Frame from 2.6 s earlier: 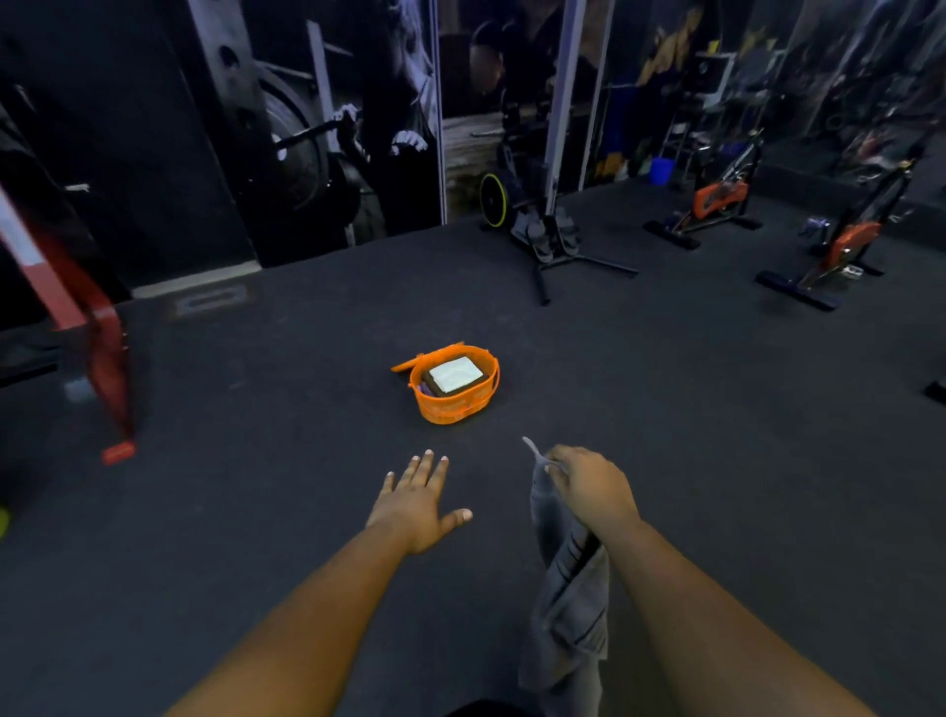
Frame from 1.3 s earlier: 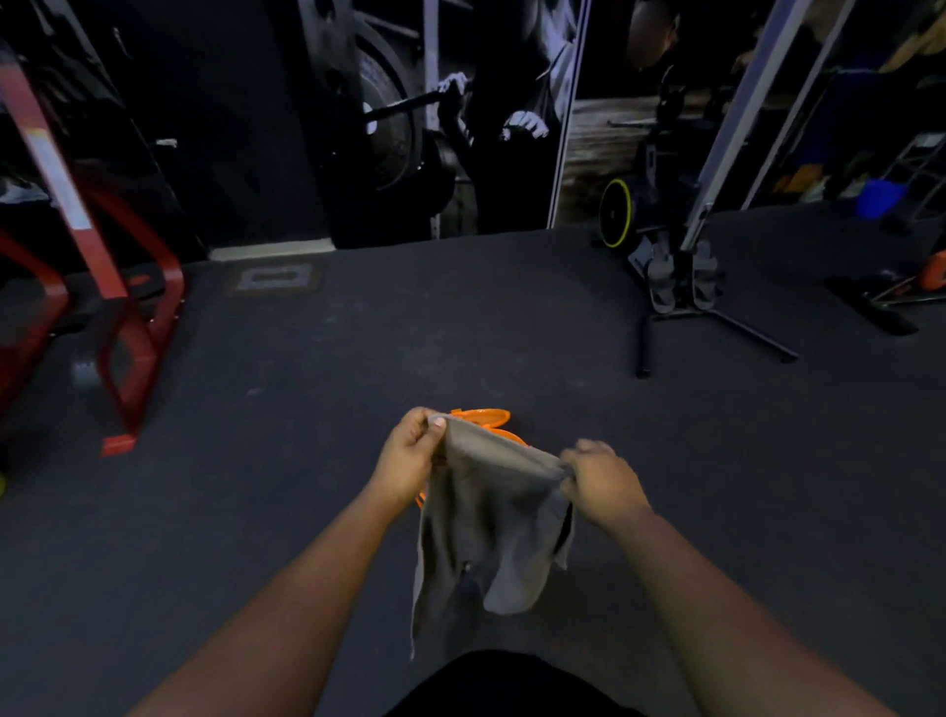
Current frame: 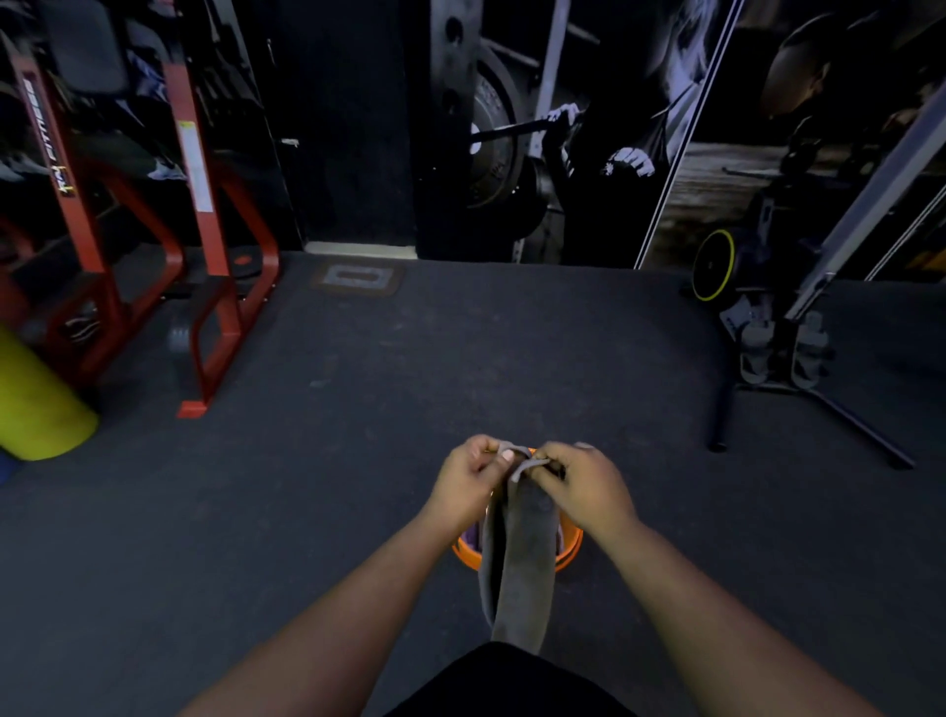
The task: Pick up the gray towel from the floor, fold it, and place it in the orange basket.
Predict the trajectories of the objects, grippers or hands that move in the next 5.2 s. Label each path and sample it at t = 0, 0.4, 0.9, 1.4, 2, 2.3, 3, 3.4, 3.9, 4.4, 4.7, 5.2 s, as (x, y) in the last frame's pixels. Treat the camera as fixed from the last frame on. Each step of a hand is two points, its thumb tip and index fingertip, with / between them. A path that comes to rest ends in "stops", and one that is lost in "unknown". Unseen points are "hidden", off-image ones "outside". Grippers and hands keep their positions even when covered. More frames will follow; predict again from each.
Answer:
gray towel: (522, 547) (483, 564) (468, 523) (511, 485) (533, 469) (520, 467) (522, 417) (532, 452) (538, 437) (533, 457) (532, 459) (539, 454)
left hand: (505, 455)/(513, 456) (503, 477)/(502, 456) (450, 429)/(456, 422) (450, 394)/(456, 387) (520, 451)/(525, 438) (513, 358)/(522, 357) (481, 386)/(479, 381) (479, 360)/(480, 353) (498, 375)/(495, 377) (481, 378)/(475, 344) (480, 373)/(473, 349) (480, 381)/(478, 370)
right hand: (531, 471)/(536, 464) (518, 457)/(541, 478) (535, 491)/(553, 487) (584, 431)/(604, 433) (597, 386)/(590, 385) (595, 439)/(580, 430) (584, 382)/(574, 381) (600, 392)/(592, 390) (602, 415)/(598, 409) (617, 399)/(631, 370) (616, 415)/(624, 388) (624, 413)/(630, 403)

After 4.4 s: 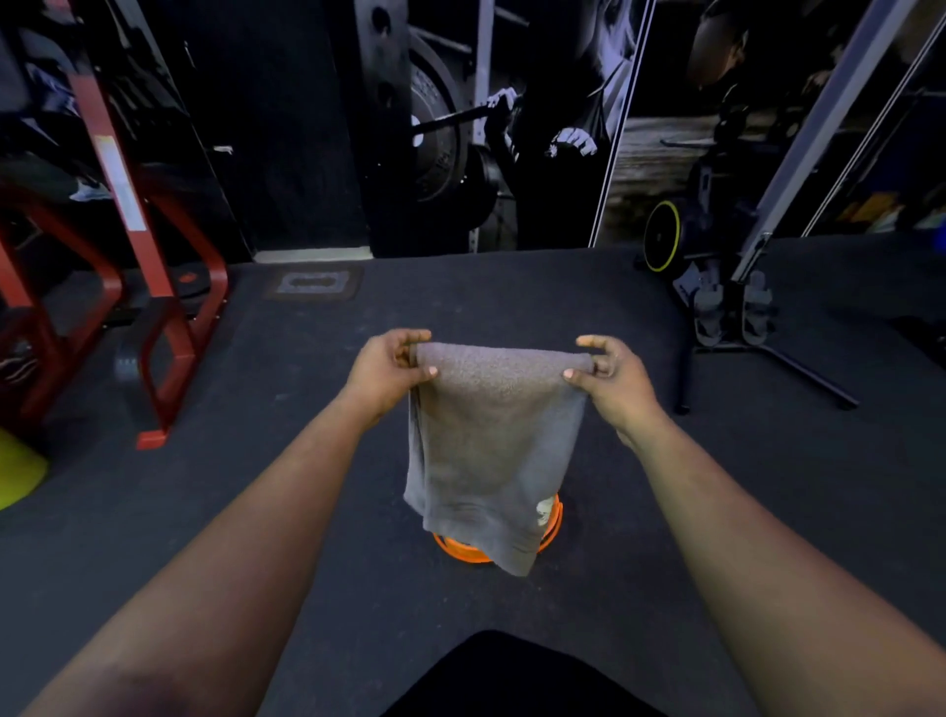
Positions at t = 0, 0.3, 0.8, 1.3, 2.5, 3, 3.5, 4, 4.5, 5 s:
gray towel: (492, 444) (492, 446) (498, 439) (491, 388) (491, 451) (509, 454) (496, 488) (497, 490) (495, 501) (493, 500)
left hand: (433, 372)/(423, 339) (431, 367)/(423, 344) (432, 375)/(429, 365) (434, 268)/(448, 273) (448, 455)/(451, 435) (468, 450)/(476, 441) (469, 513)/(476, 499) (491, 497)/(479, 481) stops
right hand: (566, 376)/(577, 346) (567, 392)/(573, 365) (575, 389)/(579, 378) (557, 407)/(550, 394) (530, 456)/(526, 437) (531, 445)/(537, 448) (527, 510)/(517, 505) (506, 492)/(509, 478) (502, 504)/(507, 487) (503, 501)/(507, 485)

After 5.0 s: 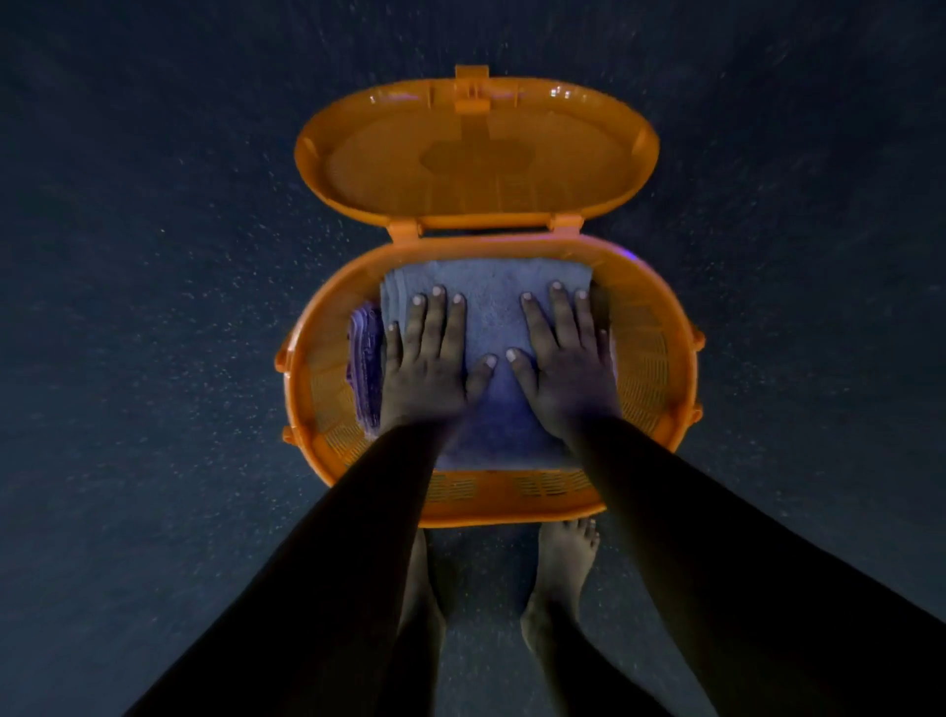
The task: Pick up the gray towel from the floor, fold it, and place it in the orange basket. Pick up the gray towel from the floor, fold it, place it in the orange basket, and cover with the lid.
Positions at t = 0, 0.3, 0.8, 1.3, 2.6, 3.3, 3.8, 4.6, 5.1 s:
left hand: (488, 362)/(449, 302) (466, 504)/(388, 396) unknown
right hand: (517, 355)/(537, 298) (531, 473)/(564, 370) unknown

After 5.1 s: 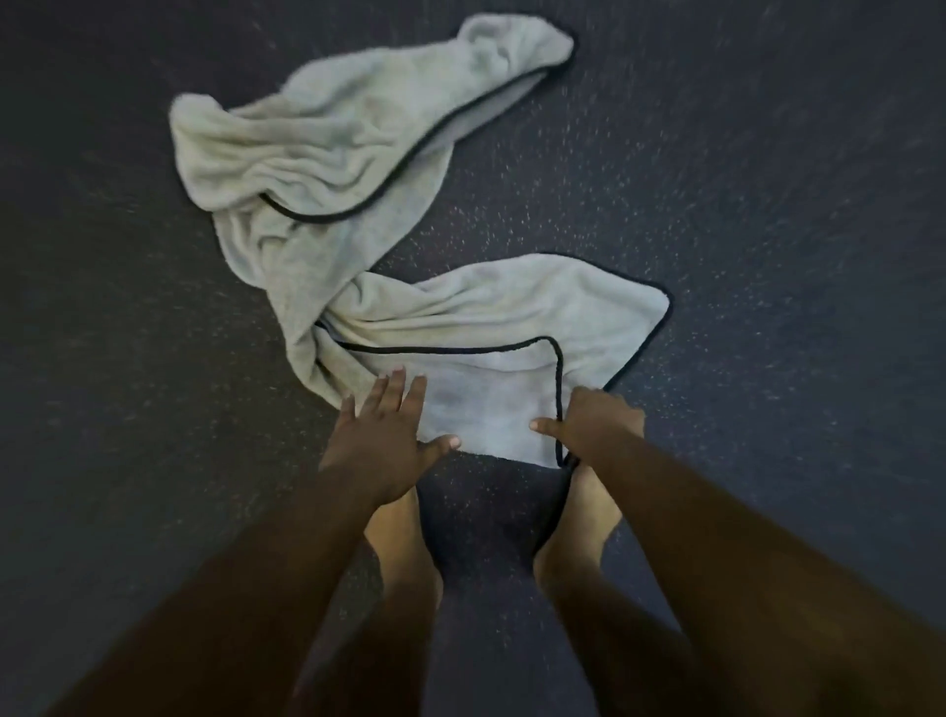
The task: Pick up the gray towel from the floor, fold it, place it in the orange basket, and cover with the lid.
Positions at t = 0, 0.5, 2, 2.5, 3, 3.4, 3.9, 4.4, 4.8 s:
light gray towel with black trim: (399, 281) (422, 267) hidden hidden hidden hidden outside outside outside
left hand: (455, 433)/(417, 370) (504, 490)/(445, 374) unknown
right hand: (534, 420)/(576, 408) (620, 456)/(617, 452) unknown

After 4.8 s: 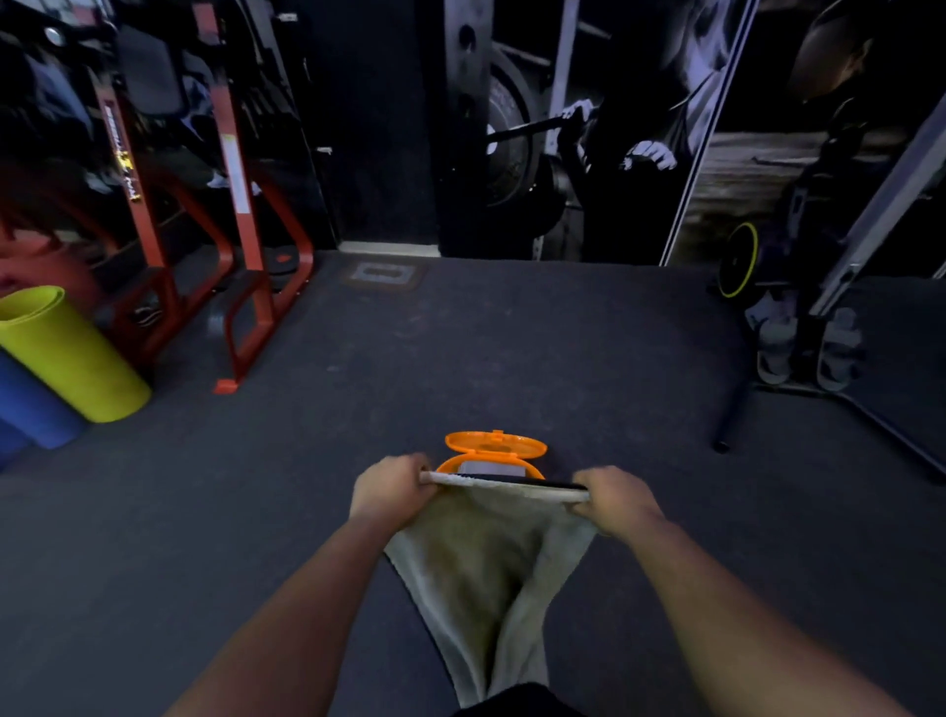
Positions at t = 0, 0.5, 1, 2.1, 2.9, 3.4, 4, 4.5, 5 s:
light gray towel with black trim: (488, 569) (489, 517) (448, 511) (458, 490) (474, 487) (448, 443) (477, 368) (492, 390) (481, 424)
left hand: (433, 477)/(421, 480) (433, 441)/(416, 449) (436, 446)/(429, 446) (379, 395)/(384, 399) (482, 415)/(484, 408) (405, 338)/(411, 342) (432, 220)/(458, 238) (456, 331)/(460, 323) (448, 409)/(440, 398)
right hand: (568, 508)/(579, 503) (547, 454)/(561, 455) (492, 432)/(488, 434) (553, 405)/(553, 407) (486, 387)/(502, 383) (528, 421)/(543, 411) (514, 355)/(517, 331) (545, 279)/(537, 281) (484, 324)/(472, 321)

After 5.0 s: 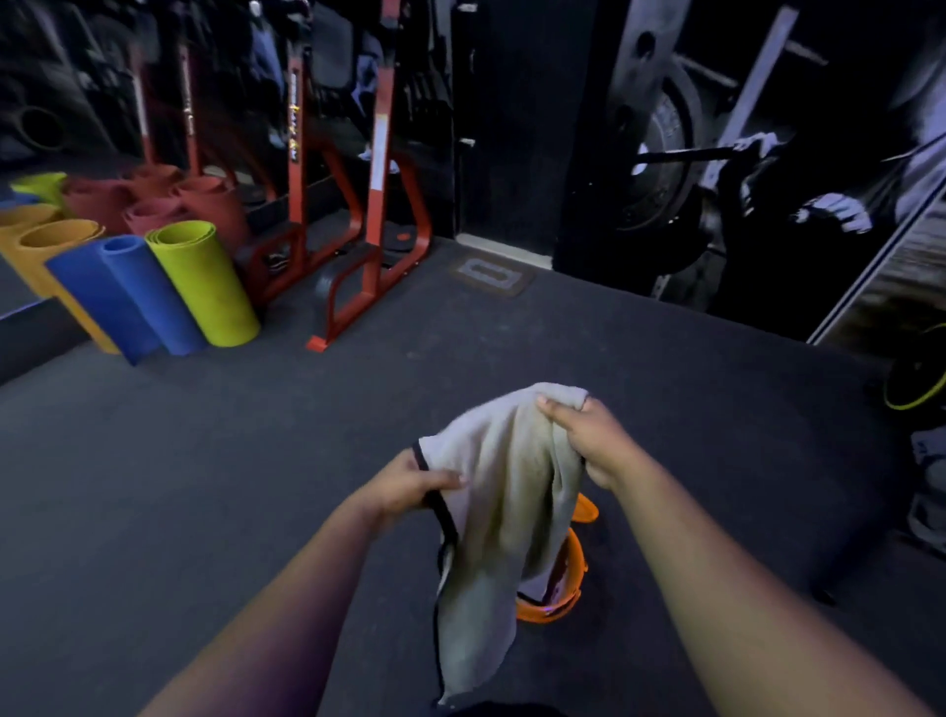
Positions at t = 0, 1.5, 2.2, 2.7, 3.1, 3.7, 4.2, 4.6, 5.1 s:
light gray towel with black trim: (500, 517) (567, 577) (563, 572) (539, 553) (553, 573) (553, 509) (544, 591) (542, 577) (532, 555)
left hand: (467, 486)/(466, 465) (473, 553)/(459, 533) (443, 546)/(420, 524) (399, 514)/(380, 514) (426, 534)/(407, 517) (483, 462)/(445, 443) (488, 546)/(461, 532) (440, 559)/(395, 547) (462, 581)/(457, 519)
right hand: (539, 399)/(528, 389) (572, 474)/(559, 467) (584, 455)/(572, 449) (587, 424)/(581, 419) (593, 437)/(587, 411) (601, 443)/(597, 426) (605, 458)/(583, 452) (593, 487)/(594, 461) (598, 538)/(573, 485)

